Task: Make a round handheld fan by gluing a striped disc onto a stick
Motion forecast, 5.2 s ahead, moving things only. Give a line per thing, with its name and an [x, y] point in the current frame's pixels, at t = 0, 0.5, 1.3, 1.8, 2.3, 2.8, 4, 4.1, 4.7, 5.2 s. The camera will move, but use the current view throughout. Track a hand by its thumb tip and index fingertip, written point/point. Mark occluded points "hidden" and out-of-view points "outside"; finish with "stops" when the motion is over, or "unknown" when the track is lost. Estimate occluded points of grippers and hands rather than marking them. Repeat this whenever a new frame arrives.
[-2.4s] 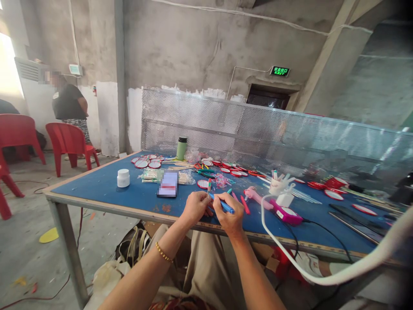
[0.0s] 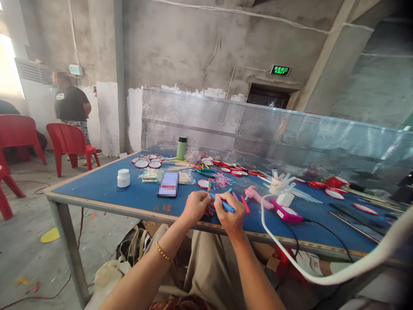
right hand: [219, 196]/[216, 202] [219, 196]/[217, 202] [222, 193]/[218, 199] [219, 191]/[217, 189] [218, 194]/[215, 196] [216, 195]/[213, 198] stops

